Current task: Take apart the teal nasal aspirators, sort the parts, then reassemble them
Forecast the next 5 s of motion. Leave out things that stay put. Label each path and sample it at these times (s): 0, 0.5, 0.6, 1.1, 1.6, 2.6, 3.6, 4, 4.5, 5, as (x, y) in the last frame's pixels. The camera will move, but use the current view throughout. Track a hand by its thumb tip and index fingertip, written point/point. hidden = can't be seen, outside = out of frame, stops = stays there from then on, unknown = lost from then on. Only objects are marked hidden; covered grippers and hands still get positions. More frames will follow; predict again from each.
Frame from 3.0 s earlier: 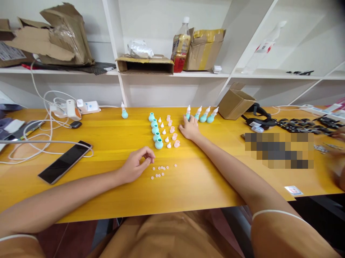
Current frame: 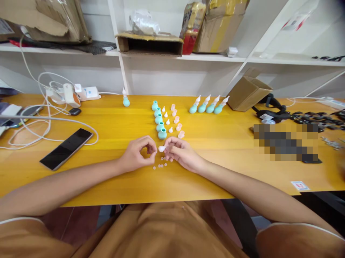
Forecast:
left hand: (154, 152)/(155, 151) (159, 153)/(157, 152) (160, 152)/(157, 151) (160, 150)/(157, 151) (160, 152)/(157, 151) (160, 149)/(158, 148) (157, 150)/(156, 146) (153, 147)/(153, 145) (159, 153)/(161, 151) (162, 160)/(161, 159)
right hand: (163, 147)/(166, 147) (164, 151)/(167, 148) (164, 151)/(167, 148) (163, 151)/(166, 149) (163, 151)/(167, 148) (163, 150)/(166, 148) (169, 141)/(170, 140) (191, 119)/(195, 118) (189, 129)/(193, 126) (178, 133)/(181, 131)

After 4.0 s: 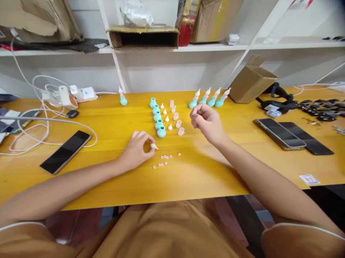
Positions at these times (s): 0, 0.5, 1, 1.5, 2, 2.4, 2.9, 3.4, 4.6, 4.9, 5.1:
translucent pink connector: (181, 132) (181, 132) (181, 131) (177, 137) (177, 139) (177, 138) (177, 137) (165, 157) (167, 151) stops
left hand: (153, 147)/(153, 145) (159, 153)/(161, 151) (163, 160)/(162, 159) (160, 158)/(159, 159) (160, 157)/(159, 158) (160, 156)/(159, 157) (161, 155)/(160, 154) (162, 163)/(159, 157) (161, 160)/(162, 151) stops
right hand: (191, 117)/(194, 115) (188, 127)/(193, 124) (177, 132)/(181, 129) (178, 143)/(174, 141) (174, 144)/(171, 139) (175, 145)/(171, 140) (174, 144)/(175, 141) (162, 168)/(163, 160) (164, 159)/(165, 152) stops

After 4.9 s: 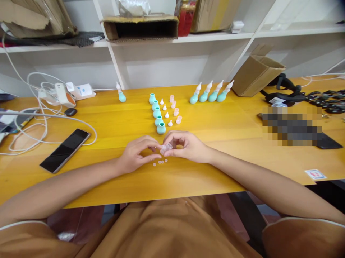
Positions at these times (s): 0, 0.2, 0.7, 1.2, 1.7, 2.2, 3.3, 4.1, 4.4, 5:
translucent pink connector: (167, 148) (166, 148) (167, 148) (167, 150) (166, 152) (166, 152) (166, 156) (166, 158) (167, 149) (168, 144)
small pink valve ring: (162, 152) (162, 152) (162, 152) (163, 153) (161, 154) (162, 153) (161, 157) (162, 159) hidden hidden
left hand: (161, 158)/(162, 149) (161, 158)/(163, 149) (161, 158)/(162, 149) (161, 157)/(162, 152) (162, 156)/(160, 152) (162, 155)/(161, 152) (162, 158)/(157, 155) (162, 162)/(157, 155) (151, 138)/(152, 142) (157, 146)/(158, 145)
right hand: (164, 157)/(164, 149) (164, 157)/(165, 149) (163, 157)/(164, 149) (163, 160)/(164, 152) (162, 163)/(163, 155) (162, 161)/(163, 154) (165, 160)/(162, 158) (165, 163)/(163, 162) (165, 155)/(163, 151) (167, 147)/(165, 145)

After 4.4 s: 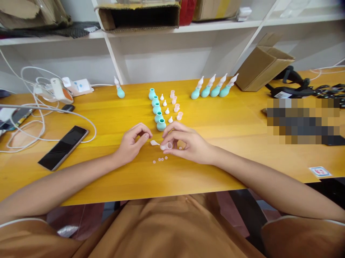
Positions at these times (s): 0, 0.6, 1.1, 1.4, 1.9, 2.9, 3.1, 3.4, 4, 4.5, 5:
white nozzle tip: (154, 143) (155, 142) (156, 150) (157, 149) (162, 153) (159, 149) (156, 146) (156, 144) (156, 144) (157, 146) (158, 147)
left hand: (151, 135)/(152, 139) (157, 143)/(157, 142) (157, 154)/(160, 150) (156, 151)/(158, 147) (160, 156)/(163, 152) (161, 154)/(161, 148) (159, 149)/(158, 144) (158, 148)/(157, 143) (158, 148)/(159, 143) (157, 150)/(154, 148) (158, 151)/(154, 149)
right hand: (164, 153)/(163, 148) (166, 144)/(165, 142) (163, 152)/(162, 151) (162, 153)/(161, 151) (164, 155)/(163, 153) (164, 151)/(165, 148) (164, 147)/(164, 145) (164, 145)/(161, 142) (165, 146)/(160, 143) (163, 148)/(161, 144) (163, 150)/(161, 146)

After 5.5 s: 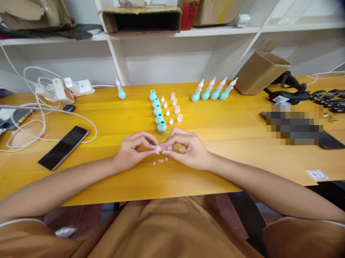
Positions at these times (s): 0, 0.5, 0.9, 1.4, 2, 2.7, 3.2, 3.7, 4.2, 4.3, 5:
white nozzle tip: (158, 148) (157, 142) (155, 142) (152, 146) (150, 139) (150, 135) (150, 133) (155, 148) (160, 152) (158, 151) (154, 147)
translucent pink connector: (167, 148) (163, 144) (162, 144) (160, 147) (159, 141) (157, 135) (157, 134) (160, 145) (163, 146) (162, 146) (160, 143)
teal aspirator bulb: (162, 127) (162, 127) (162, 127) (162, 127) (162, 127) (164, 124) (172, 122) (177, 133) (173, 136) (175, 134) (171, 133)
left hand: (158, 153)/(154, 151) (157, 143)/(153, 141) (158, 146)/(154, 140) (160, 153)/(157, 144) (157, 143)/(152, 138) (154, 135)/(148, 135) (151, 132)/(147, 133) (160, 144)/(149, 140) (166, 160)/(162, 145) (166, 161)/(161, 145) (160, 150)/(158, 142)
right hand: (163, 153)/(162, 148) (167, 141)/(161, 143) (164, 143)/(162, 141) (163, 150)/(161, 146) (171, 133)/(160, 129) (170, 134)/(160, 130) (176, 127)/(172, 117) (176, 120)/(172, 128) (174, 124)/(169, 131) (176, 122)/(171, 129) (170, 127)/(169, 131)

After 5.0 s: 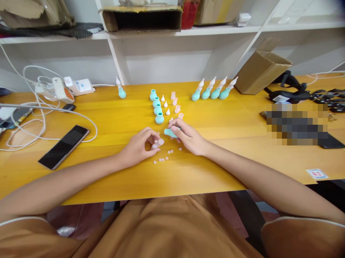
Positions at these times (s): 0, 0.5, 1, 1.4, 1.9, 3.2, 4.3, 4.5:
white nozzle tip: (155, 146) (154, 145) (152, 143) (151, 141) (152, 141) (150, 145) (142, 136) (139, 136)
translucent pink connector: (160, 142) (162, 143) (161, 142) (161, 141) (160, 142) (158, 144) (149, 134) (146, 133)
teal aspirator bulb: (171, 133) (171, 134) (172, 135) (174, 137) (173, 141) (171, 144) (161, 131) (158, 130)
left hand: (160, 149)/(159, 141) (161, 148)/(160, 141) (159, 145)/(159, 140) (159, 144)/(158, 138) (162, 143)/(160, 141) (160, 146)/(160, 147) (153, 134)/(148, 139) (151, 131)/(141, 139)
right hand: (171, 126)/(170, 130) (171, 128)/(170, 133) (173, 128)/(170, 133) (176, 129)/(171, 135) (175, 142)/(170, 139) (175, 147)/(168, 142) (172, 148)/(164, 138) (165, 151)/(162, 144)

